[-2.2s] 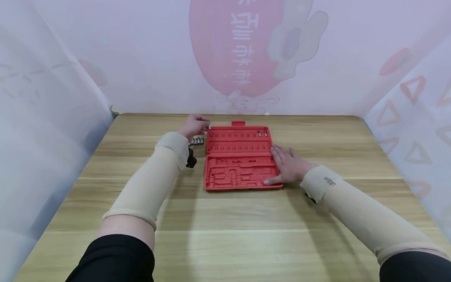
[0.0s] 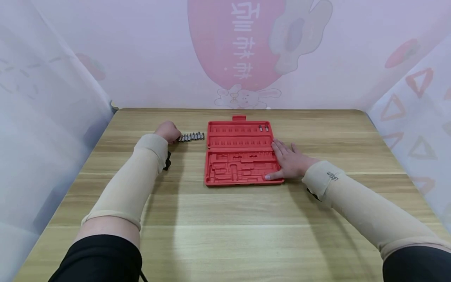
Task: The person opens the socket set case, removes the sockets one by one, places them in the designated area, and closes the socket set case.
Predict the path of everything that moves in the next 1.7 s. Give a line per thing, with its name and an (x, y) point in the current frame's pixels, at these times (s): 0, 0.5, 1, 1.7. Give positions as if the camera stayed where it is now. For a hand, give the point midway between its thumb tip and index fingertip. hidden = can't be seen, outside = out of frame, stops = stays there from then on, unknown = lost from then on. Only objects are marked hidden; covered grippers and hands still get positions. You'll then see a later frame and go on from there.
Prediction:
left hand: (169, 137) (176, 127) (219, 116) (251, 124)

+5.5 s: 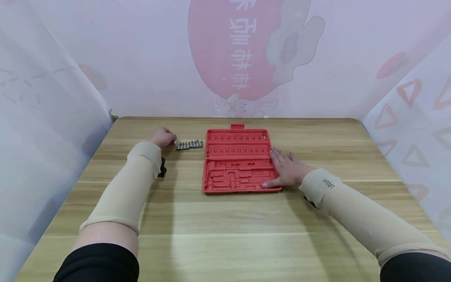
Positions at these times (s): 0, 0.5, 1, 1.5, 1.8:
left hand: (169, 138) (165, 146) (165, 146) (166, 141) unknown

